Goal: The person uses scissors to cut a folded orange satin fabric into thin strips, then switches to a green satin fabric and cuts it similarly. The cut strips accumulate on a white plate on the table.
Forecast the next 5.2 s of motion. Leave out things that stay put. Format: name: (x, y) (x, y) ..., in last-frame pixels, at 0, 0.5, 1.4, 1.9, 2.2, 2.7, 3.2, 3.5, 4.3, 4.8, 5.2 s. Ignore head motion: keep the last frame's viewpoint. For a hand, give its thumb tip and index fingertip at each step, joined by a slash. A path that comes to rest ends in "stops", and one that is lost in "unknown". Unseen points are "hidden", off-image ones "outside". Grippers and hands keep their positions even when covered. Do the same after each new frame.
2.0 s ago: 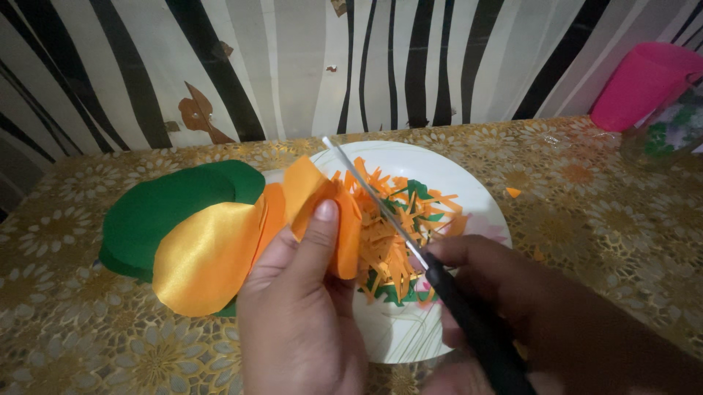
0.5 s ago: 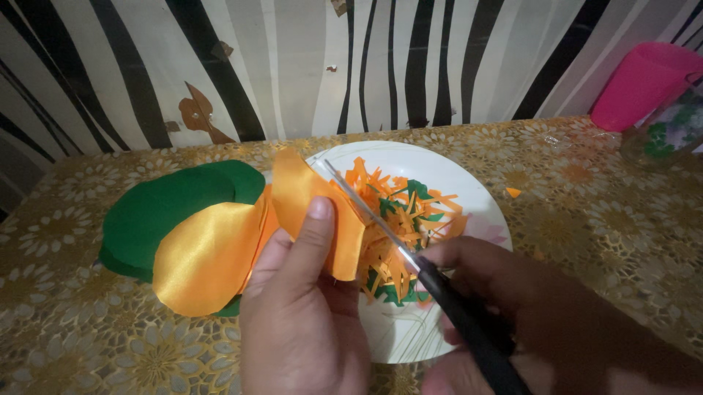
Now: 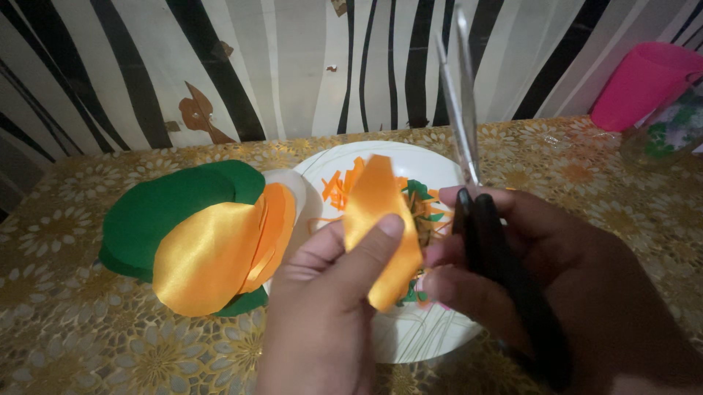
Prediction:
black-handled scissors: (475, 192) (494, 189) (502, 179) (464, 214) (431, 274) (440, 317) (450, 316) (454, 318) (437, 290) (466, 218) (578, 140)
folded orange satin piece: (380, 228) (422, 244) (380, 214) (303, 188) (285, 184) (248, 187) (257, 187) (242, 189) (303, 193) (308, 189) (410, 203)
left hand: (385, 226)/(392, 213) (421, 254)/(436, 249) (377, 234)/(383, 240) (293, 200)/(311, 188) (272, 200)/(299, 192) (231, 201)/(259, 183) (251, 204)/(280, 192) (236, 204)/(273, 190) (302, 206)/(319, 193) (309, 201)/(319, 196) (414, 229)/(420, 229)
right hand: (444, 289)/(451, 213) (453, 286)/(475, 217) (458, 277)/(480, 195) (474, 335)/(460, 236) (478, 303)/(461, 276) (493, 325)/(452, 317) (488, 339)/(447, 321) (508, 326)/(451, 320) (474, 303)/(423, 294) (484, 322)/(461, 240) (500, 256)/(530, 164)

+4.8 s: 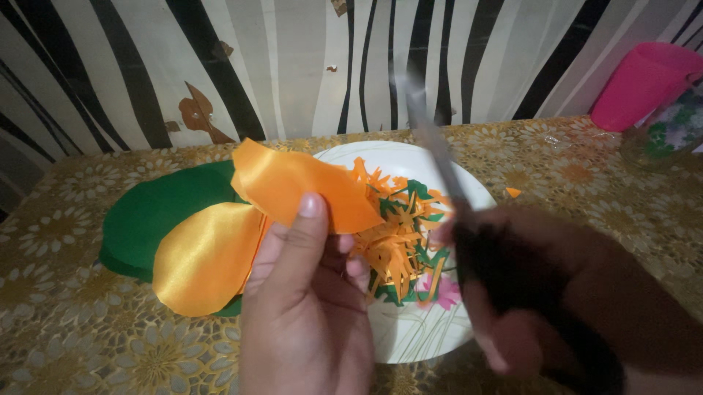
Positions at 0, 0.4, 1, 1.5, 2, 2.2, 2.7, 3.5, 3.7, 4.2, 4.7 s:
black-handled scissors: (464, 217) (576, 138) (548, 154) (468, 125) (471, 136) (474, 145) (460, 187) (491, 242) (491, 240) (463, 256) (468, 266)
folded orange satin piece: (304, 189) (407, 202) (375, 207) (347, 204) (363, 236) (380, 240) (344, 220) (326, 220) (328, 220) (334, 219) (341, 222)
left hand: (305, 201)/(315, 196) (412, 229)/(417, 228) (373, 212)/(385, 201) (343, 207)/(362, 189) (394, 231)/(398, 215) (404, 238)/(399, 222) (346, 212)/(340, 205) (331, 204)/(328, 202) (332, 206)/(329, 202) (339, 207)/(333, 201) (346, 208)/(342, 204)
right hand: (482, 322)/(460, 239) (498, 255)/(528, 162) (472, 256)/(506, 168) (413, 237)/(437, 148) (437, 243)/(444, 168) (453, 248)/(454, 179) (450, 310)/(457, 202) (510, 356)/(505, 234) (501, 350)/(496, 228) (498, 381)/(474, 248) (502, 385)/(477, 262)

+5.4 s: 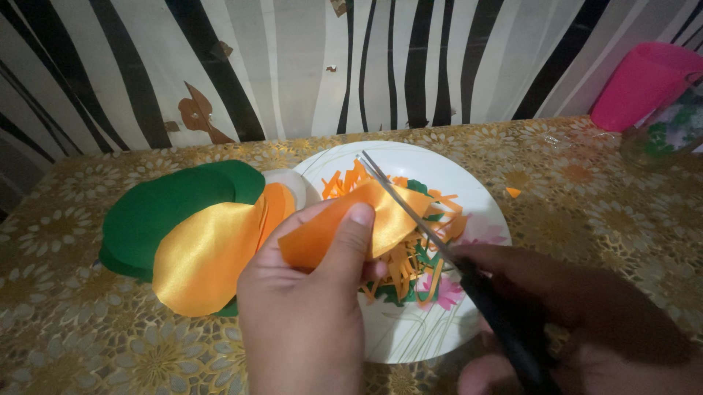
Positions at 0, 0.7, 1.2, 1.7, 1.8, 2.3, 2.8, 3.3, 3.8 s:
black-handled scissors: (459, 264) (458, 258) (454, 270) (458, 261) (454, 268) (448, 273) (456, 266) (446, 274) (447, 269)
folded orange satin piece: (351, 225) (335, 221) (346, 225) (340, 224) stops
left hand: (363, 213)/(359, 208) (343, 208)/(344, 203) (360, 210)/(362, 201) (348, 211)/(349, 204) (350, 214)/(350, 209) (355, 211)/(355, 203) (347, 213)/(350, 206) (350, 214)/(355, 204) (347, 212)/(347, 199)
right hand: outside/(467, 266) (481, 379)/(471, 259) (458, 376)/(463, 273) (478, 374)/(468, 263) (491, 342)/(467, 270) (473, 366)/(458, 269) (463, 385)/(460, 263) (483, 299)/(460, 271) (459, 357)/(454, 275)

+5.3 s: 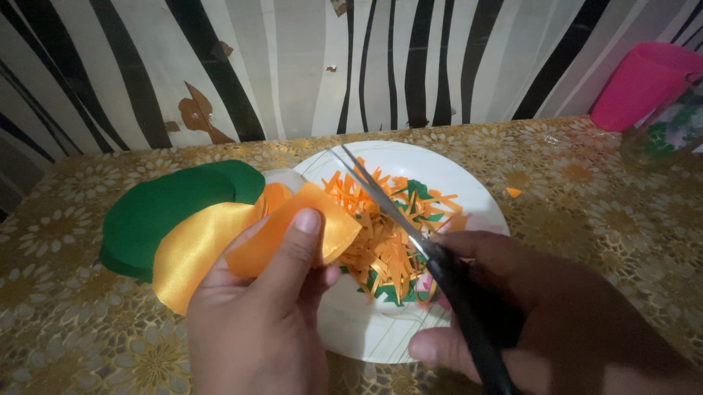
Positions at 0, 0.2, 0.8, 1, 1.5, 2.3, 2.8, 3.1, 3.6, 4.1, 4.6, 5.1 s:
black-handled scissors: (428, 251) (423, 260) (407, 281) (408, 283) (412, 281) (421, 279) (454, 175) (400, 176) (397, 175) (405, 169) (419, 166) (430, 168)
folded orange satin piece: (294, 230) (290, 230) (290, 237) (293, 238) (295, 237) (293, 239) (350, 252) (342, 251) (357, 248) (353, 245) (359, 249) (352, 237)
left hand: (302, 220)/(290, 197) (296, 224)/(282, 202) (296, 224)/(285, 204) (303, 226)/(291, 201) (300, 224)/(289, 198) (303, 224)/(287, 198) (369, 248)/(363, 235) (368, 247)/(358, 234) (322, 224)/(330, 227) (345, 245)/(336, 233) (363, 256)/(351, 238) (348, 243)/(342, 234)
right hand: (429, 356)/(443, 268) (438, 372)/(439, 271) (442, 389)/(420, 297) outside/(412, 293) outside/(416, 286) (461, 379)/(442, 283) (429, 272)/(435, 197) (393, 278)/(399, 211) (394, 270)/(391, 207) (395, 263)/(398, 197) (408, 257)/(407, 188) (420, 275)/(425, 196)

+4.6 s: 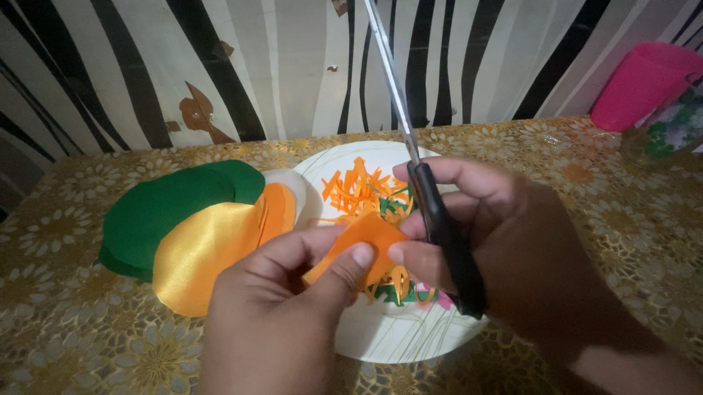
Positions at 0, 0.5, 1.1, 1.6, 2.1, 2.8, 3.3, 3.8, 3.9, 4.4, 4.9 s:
black-handled scissors: (417, 165) (429, 166) (433, 251) (485, 262) (474, 271) (473, 281) (473, 278) (443, 277) (441, 277) (446, 266) (432, 281)
folded orange satin piece: (358, 248) (351, 236) (328, 221) (321, 222) (357, 238) (357, 245) (335, 233) (349, 232) (347, 233) (334, 228) (343, 230)
left hand: (362, 255)/(350, 237) (347, 242)/(341, 233) (321, 232)/(318, 225) (309, 231)/(318, 221) (349, 247)/(350, 240) (350, 251)/(346, 247) (330, 238)/(330, 230) (345, 239)/(346, 234) (343, 236)/(347, 231) (328, 232)/(337, 226) (337, 234)/(348, 230)
right hand: (407, 256)/(406, 187) (419, 274)/(424, 194) (471, 376)/(448, 254) (519, 369)/(500, 264) (528, 393)/(476, 265) (520, 378)/(491, 280) (522, 370)/(464, 261) (476, 389)/(449, 268) (471, 389)/(445, 267) (489, 387)/(456, 266) (474, 394)/(446, 279)

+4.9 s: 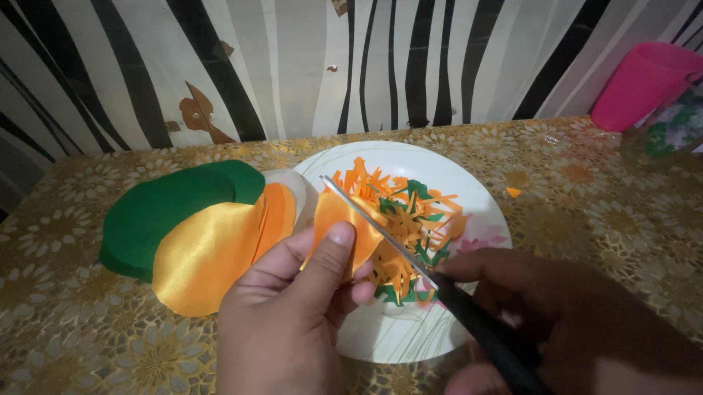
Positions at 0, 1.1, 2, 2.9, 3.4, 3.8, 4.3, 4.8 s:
black-handled scissors: (435, 282) (419, 280) (434, 254) (424, 278) (432, 276) (430, 275) (423, 284) (439, 289)
left hand: (340, 234)/(350, 230) (325, 236)/(342, 227) (340, 237)/(348, 232) (339, 238)/(351, 229) (339, 236)/(349, 229) (342, 237)/(350, 225) (339, 238)/(342, 224) (337, 237)/(339, 221)
right hand: outside/(448, 279) (443, 394)/(428, 276) (440, 377)/(444, 252) (428, 393)/(430, 282) (462, 388)/(455, 288) (473, 392)/(444, 273) (475, 385)/(451, 290) (475, 390)/(446, 278)

